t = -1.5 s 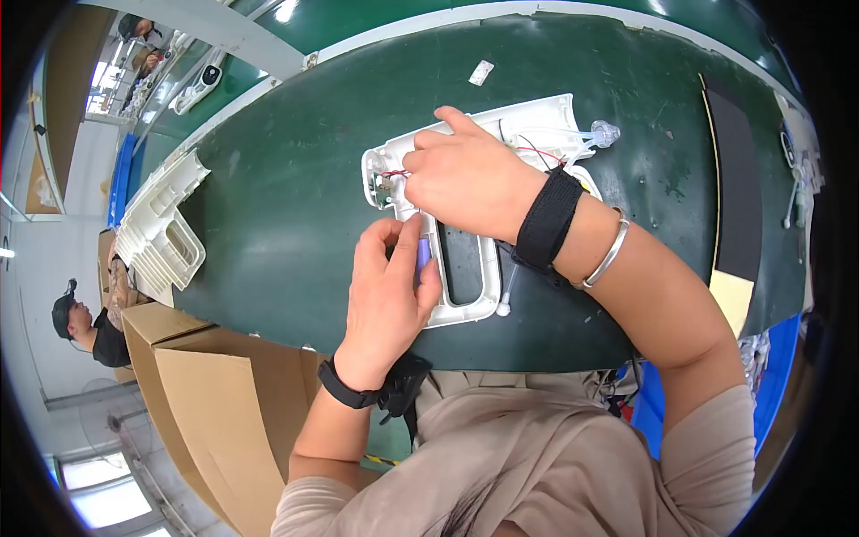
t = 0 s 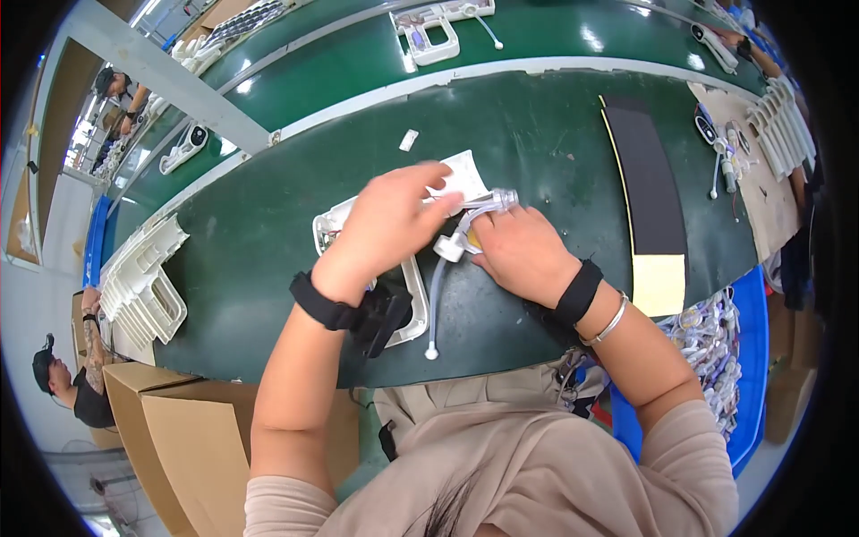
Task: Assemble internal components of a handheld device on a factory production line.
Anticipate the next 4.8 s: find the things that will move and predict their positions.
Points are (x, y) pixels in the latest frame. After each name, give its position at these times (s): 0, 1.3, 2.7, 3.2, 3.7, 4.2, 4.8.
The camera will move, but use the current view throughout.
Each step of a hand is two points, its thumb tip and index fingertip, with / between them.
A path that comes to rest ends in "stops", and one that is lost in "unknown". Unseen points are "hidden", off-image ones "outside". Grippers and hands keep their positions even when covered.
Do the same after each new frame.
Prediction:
white plastic gun-shaped housing shell: (400, 262) (400, 262) (408, 246) (406, 239) (421, 258) (426, 261) (400, 249)
pump assembly with tube, wires and battery: (463, 231) (435, 209) (448, 211) (435, 198) (461, 184) (458, 201) (407, 205)
left hand: (454, 202)/(447, 180) (430, 195)/(432, 188) (390, 269)/(380, 219) (394, 261)/(382, 213) (441, 199)/(435, 197) (440, 203)/(437, 208) (348, 219)/(352, 192)
right hand: (478, 259)/(480, 229) (450, 195)/(446, 153) (483, 181)/(510, 177) (496, 194)/(488, 186) (484, 174)/(471, 170) (479, 212)/(458, 203) (468, 191)/(441, 167)

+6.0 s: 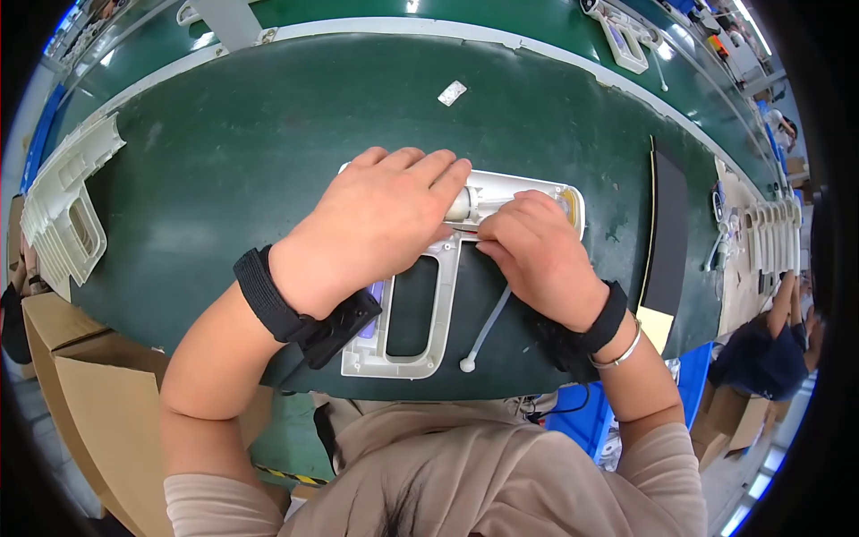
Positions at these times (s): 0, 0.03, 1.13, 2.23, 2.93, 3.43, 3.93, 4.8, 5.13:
white plastic gun-shaped housing shell: (440, 244) (440, 244) (426, 165) (426, 165) (433, 178) (437, 164) stops
pump assembly with tube, wires and battery: (466, 204) (466, 204) (453, 136) stops
small black foam pad: hidden hidden (654, 302) (716, 344) (423, 137) stops
small black foam pad: hidden hidden hidden (659, 293) (659, 293) (659, 293) (644, 294) (651, 300) (707, 312)
left hand: (437, 231)/(462, 173) (438, 230)/(463, 172) (652, 274)/(643, 287) (568, 379)/(586, 324) (413, 338)/(412, 278) (603, 384)/(636, 312) (655, 267)/(641, 273) (650, 261)/(629, 263) (656, 266)/(632, 263)
right hand: (487, 245)/(490, 242) (487, 244)/(490, 240) (642, 320)/(661, 294) (684, 355)/(716, 314) (429, 160)/(421, 131) (683, 312)/(688, 305) (644, 312)/(660, 291) (655, 314)/(663, 301) (699, 327)/(720, 315)

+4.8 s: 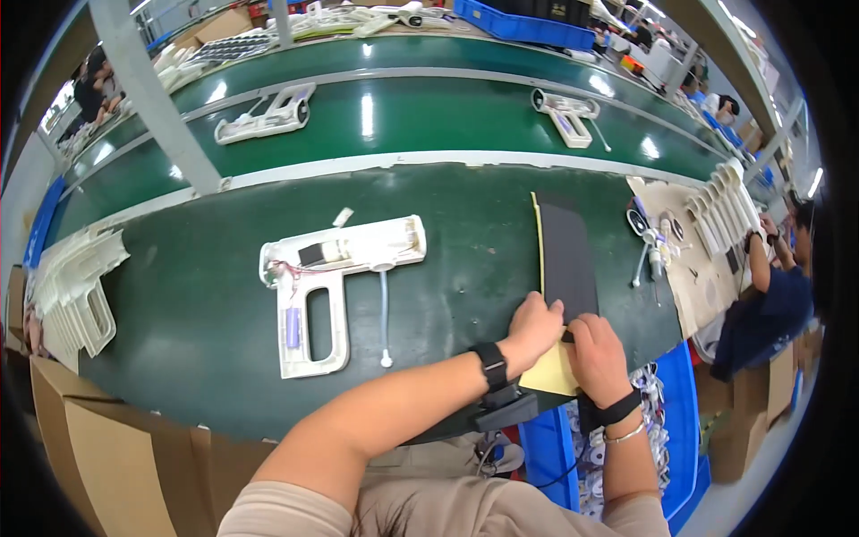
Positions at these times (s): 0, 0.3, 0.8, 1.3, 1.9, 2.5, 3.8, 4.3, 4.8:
white plastic gun-shaped housing shell: (326, 268) (326, 268) (323, 277) (320, 276) (318, 281) (325, 270) (499, 94) stops
small black foam pad: (569, 334) (637, 321) (376, 291) hidden hidden hidden (435, 93) stops
left hand: (558, 301)/(543, 310) (557, 303)/(540, 309) (325, 377)/(309, 344) (326, 397)/(313, 366) (315, 393)/(300, 364) (350, 349)/(291, 304) (344, 171)/(344, 139) unknown
right hand: (571, 345)/(573, 330) (626, 338)/(644, 317) (376, 313)/(362, 284) (312, 336)/(293, 327) (314, 347)/(299, 339) (434, 340)/(425, 329) (433, 370)/(415, 356) (565, 382)/(567, 367) (540, 46)/(537, 35)

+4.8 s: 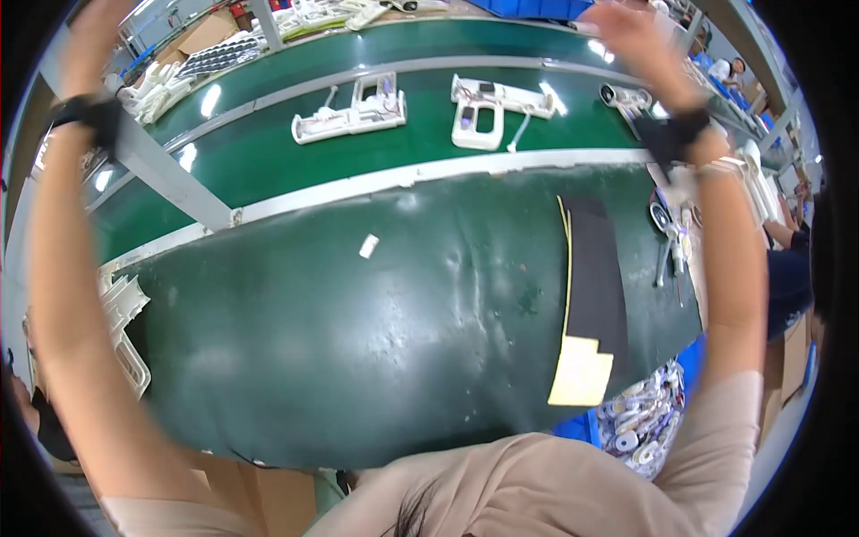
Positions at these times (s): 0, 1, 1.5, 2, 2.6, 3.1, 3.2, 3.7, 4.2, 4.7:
black foam sheet with yellow backing: (591, 298) (591, 298) (584, 316) (586, 301) (570, 301) (570, 301) (570, 301) (570, 301) (570, 301) (586, 304)
small black foam pad: (612, 346) (612, 346) (599, 350) (615, 333) outside hidden hidden hidden hidden hidden
left hand: (132, 63)/(135, 37) (393, 222)/(401, 187) (563, 372)/(590, 310) (568, 357)/(593, 299) (392, 275)/(389, 232) (386, 283)/(381, 240) (386, 283)/(381, 240) (386, 283)/(381, 240) (358, 242)/(350, 208) (582, 280)/(575, 291)
right hand: (573, 46)/(567, 29) (577, 160)/(571, 141) (595, 358)/(615, 351) (611, 338)/(619, 329) outside (424, 97)/(435, 94) (423, 101)/(433, 97) (439, 100)/(448, 96) (526, 115)/(521, 99) (589, 346)/(596, 321)

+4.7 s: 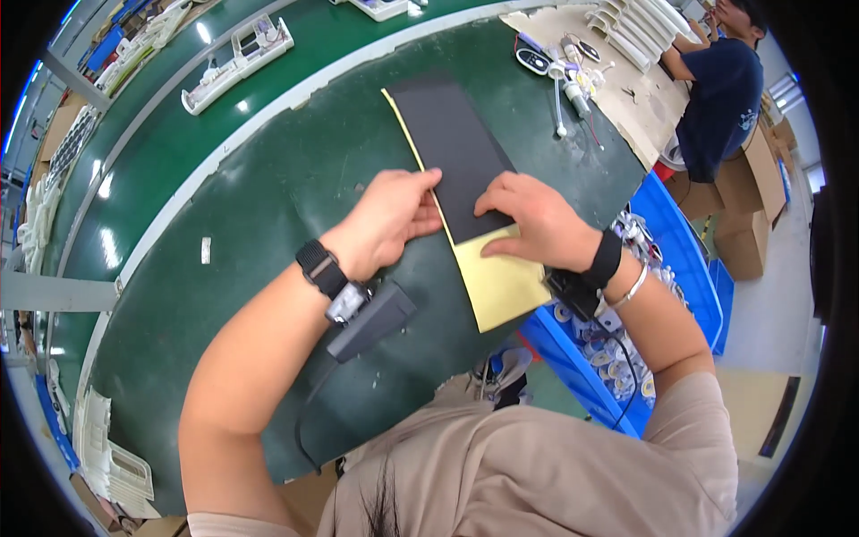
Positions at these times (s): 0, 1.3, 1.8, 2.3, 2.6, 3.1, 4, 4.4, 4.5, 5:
black foam sheet with yellow backing: (466, 195) (468, 169) (473, 164) (473, 164) (473, 164) (473, 164) (473, 164) (473, 164) (473, 164) (544, 195)
small black foam pad: (467, 231) (477, 215) (664, 64) outside (278, 10) (287, 14) hidden hidden hidden hidden
white housing shell with fitted components: (239, 67) (239, 67) (277, 38) (293, 43) (270, 62) (284, 59) (312, 22) stops
empty white plastic housing shell: hidden hidden hidden hidden hidden hidden (97, 462) (104, 438) (106, 430) (231, 353)
left hand: (443, 169)/(446, 185) (474, 172)/(468, 184) (245, 73)/(220, 50) (258, 85)/(236, 82) (237, 107)/(217, 98) (250, 99)/(229, 86) (141, 456)/(114, 455) (104, 413)/(89, 404) (105, 413)/(87, 399) (240, 355)/(211, 306)
right hand: (492, 242)/(485, 209) (497, 242)/(494, 222) (667, 83)/(666, 43) outside (276, 16)/(278, 9) (285, 19)/(291, 12) (352, 243)/(296, 199) (514, 525)/(457, 499) (498, 518)/(438, 487) (626, 306)/(608, 249)

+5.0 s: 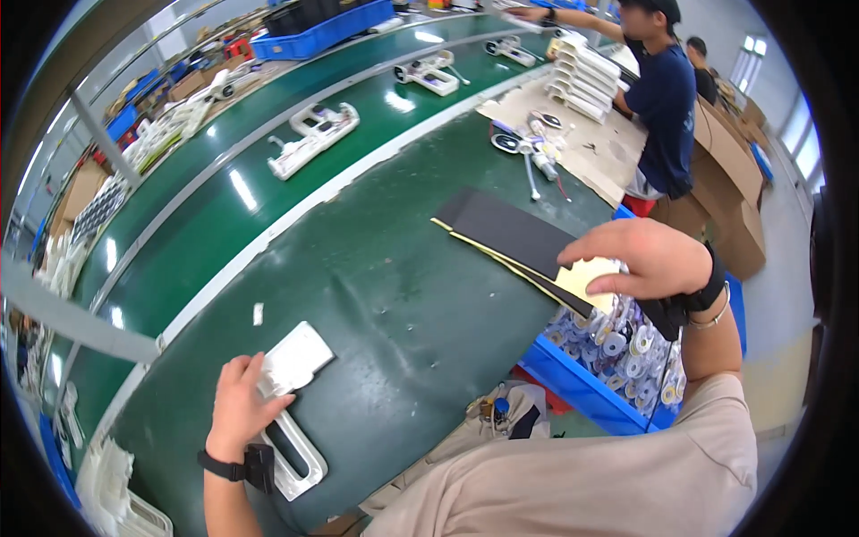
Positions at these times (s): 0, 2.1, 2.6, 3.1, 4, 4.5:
black foam sheet with yellow backing: (526, 244) (503, 213) stops
empty white plastic housing shell: (282, 396) (415, 333) stops
pump assembly with green circuit board: hidden hidden hidden (696, 303) (686, 317) (702, 321)
right hand: (592, 295)/(570, 261) (589, 342)/(588, 323) (693, 279)/(692, 280) (691, 304)/(701, 297) (677, 318)/(685, 313) (694, 318)/(698, 317)

